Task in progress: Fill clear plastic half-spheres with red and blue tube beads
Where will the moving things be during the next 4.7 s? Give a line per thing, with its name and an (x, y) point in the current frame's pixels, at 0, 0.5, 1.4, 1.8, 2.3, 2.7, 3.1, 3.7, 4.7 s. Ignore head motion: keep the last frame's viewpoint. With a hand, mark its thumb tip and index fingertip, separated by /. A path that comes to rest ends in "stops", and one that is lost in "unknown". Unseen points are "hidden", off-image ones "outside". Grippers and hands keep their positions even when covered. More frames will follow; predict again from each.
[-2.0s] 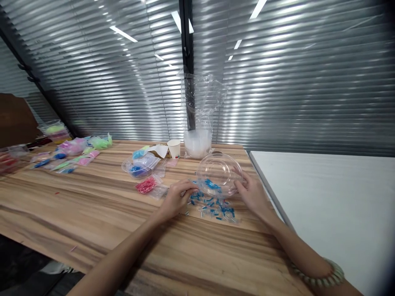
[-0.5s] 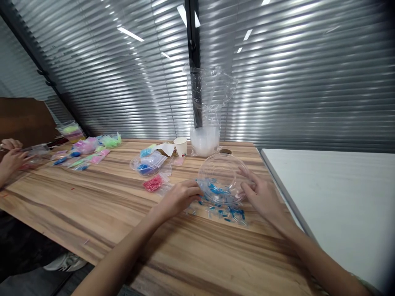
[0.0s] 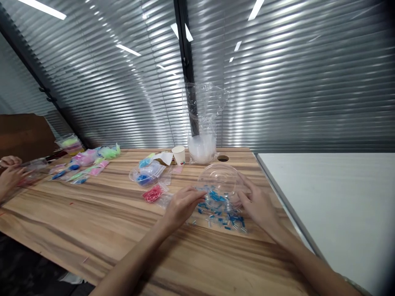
clear plastic half-sphere with blue beads: (221, 186) (215, 191) (228, 178) (228, 178) (226, 179) stops
left hand: (203, 200)/(208, 195) (204, 201)/(209, 201) (201, 211)/(205, 205) (199, 208)/(203, 209) (195, 204)/(200, 207) (199, 208)/(205, 210) (198, 206)/(205, 204) (200, 199)/(201, 194) (198, 196)/(203, 195)
right hand: (241, 192)/(235, 173) (238, 197)/(228, 175) (250, 186)/(245, 168) (249, 187)/(241, 170) (248, 186)/(240, 172) (247, 187)/(240, 171) (248, 186)/(241, 171) (248, 187)/(240, 171) (247, 187)/(237, 173)

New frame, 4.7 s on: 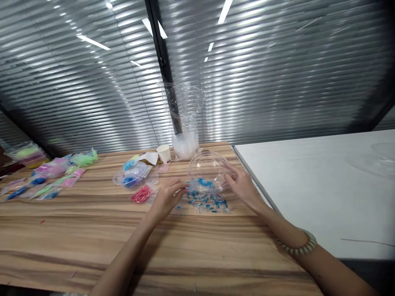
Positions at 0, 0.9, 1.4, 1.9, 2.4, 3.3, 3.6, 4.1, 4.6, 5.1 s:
clear plastic half-sphere with blue beads: (209, 171) (209, 171) (207, 174) (206, 177) (205, 178) (204, 179) stops
left hand: (187, 189)/(190, 188) (187, 200)/(194, 202) (184, 200)/(190, 203) (185, 199)/(191, 199) (188, 199)/(193, 200) (190, 199)/(194, 199) (190, 199)/(194, 198) (190, 199)/(194, 197) (189, 199)/(192, 199) (190, 199)/(192, 200)
right hand: (227, 175)/(219, 165) (227, 175)/(221, 162) (226, 176)/(220, 162) (224, 178)/(217, 164) (224, 179)/(215, 166) (223, 179)/(215, 168) (222, 180)/(213, 169) (222, 180)/(213, 169) (221, 180)/(213, 171) (221, 180)/(213, 172)

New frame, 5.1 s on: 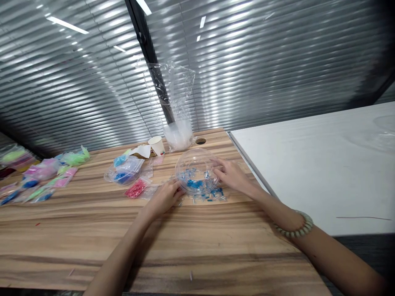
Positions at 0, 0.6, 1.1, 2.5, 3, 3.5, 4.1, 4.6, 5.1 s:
left hand: (185, 190)/(187, 191) (185, 190)/(186, 190) (184, 191)/(187, 188) (184, 190)/(186, 191) (185, 191)/(187, 191) (186, 192)/(186, 191) (186, 191)/(185, 194) (189, 184)/(182, 196) (187, 181)/(181, 195)
right hand: (215, 168)/(207, 161) (214, 169)/(207, 161) (213, 169)/(208, 162) (213, 170)/(208, 167) (213, 170)/(207, 167) (213, 170)/(208, 168) (213, 170)/(208, 167) (213, 169)/(209, 169) (213, 170)/(207, 164)

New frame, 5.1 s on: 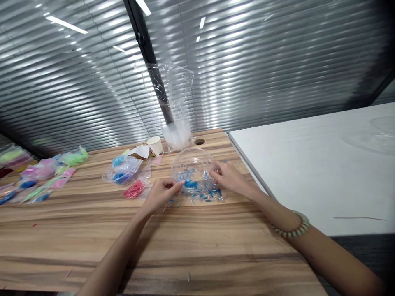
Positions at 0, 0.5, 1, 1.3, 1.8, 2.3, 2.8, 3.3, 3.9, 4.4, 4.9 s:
clear plastic half-sphere with blue beads: (193, 170) (194, 170) (194, 171) (194, 170) (194, 170) (192, 166) (192, 172) (199, 171) (191, 168) (164, 150) (171, 158)
left hand: (185, 182)/(179, 195) (187, 183)/(180, 196) (187, 183)/(179, 197) (188, 185)/(179, 199) (188, 186)/(179, 199) (184, 181)/(179, 194) (178, 184)/(172, 193) (175, 176)/(178, 166) (173, 173)/(177, 164) (145, 161)/(156, 159) (152, 162)/(160, 161)
right hand: (211, 171)/(205, 165) (212, 170)/(207, 167) (212, 170)/(207, 169) (212, 170)/(207, 168) (212, 171)/(206, 167) (210, 168)/(205, 162) (212, 164)/(208, 164) (221, 160)/(217, 160) (212, 164)/(208, 157) (211, 168)/(205, 166) (203, 196)/(199, 193)

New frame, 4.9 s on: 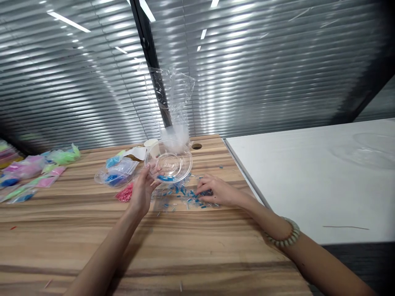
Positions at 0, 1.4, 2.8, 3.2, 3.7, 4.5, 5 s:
clear plastic half-sphere with blue beads: (169, 161) (193, 173) (175, 160) (174, 158) (173, 157) (176, 160) (191, 169)
left hand: (150, 164)/(158, 164) (174, 177)/(174, 169) (157, 171)/(160, 164) (156, 170)/(159, 162) (153, 168)/(157, 161) (158, 170)/(159, 162) (177, 178)/(171, 168)
right hand: (199, 201)/(195, 198) (212, 168)/(209, 169) (205, 210)/(202, 210) (204, 210)/(201, 209) (204, 206)/(203, 206) (203, 203)/(202, 209) (212, 168)/(207, 170)

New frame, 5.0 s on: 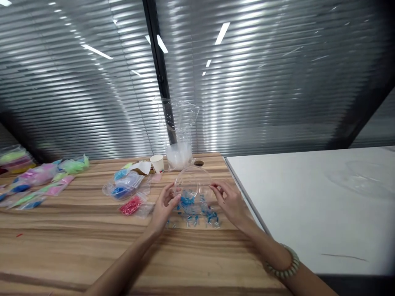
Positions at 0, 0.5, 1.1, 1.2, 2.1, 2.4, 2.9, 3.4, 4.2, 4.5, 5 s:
clear plastic half-sphere with blue beads: (193, 186) (196, 190) (175, 176) (177, 177) (181, 179) (182, 179) (184, 181) (177, 181) (191, 190) (193, 191) (177, 181)
left hand: (180, 194)/(175, 184) (181, 193)/(179, 187) (159, 181)/(161, 178) (160, 181)/(163, 178) (165, 182)/(167, 181) (166, 183)/(167, 181) (166, 183)/(169, 180) (162, 181)/(163, 179) (176, 191)/(174, 186) (176, 193)/(176, 190) (167, 188)/(164, 184)
right hand: (213, 186)/(208, 187) (204, 197)/(199, 194) (199, 214)/(197, 215) (197, 216)/(195, 218) (198, 219)/(195, 219) (198, 219)/(195, 220) (197, 216)/(196, 220) (204, 196)/(202, 201) (205, 193)/(200, 195) (209, 192)/(201, 191) (199, 211)/(197, 213)

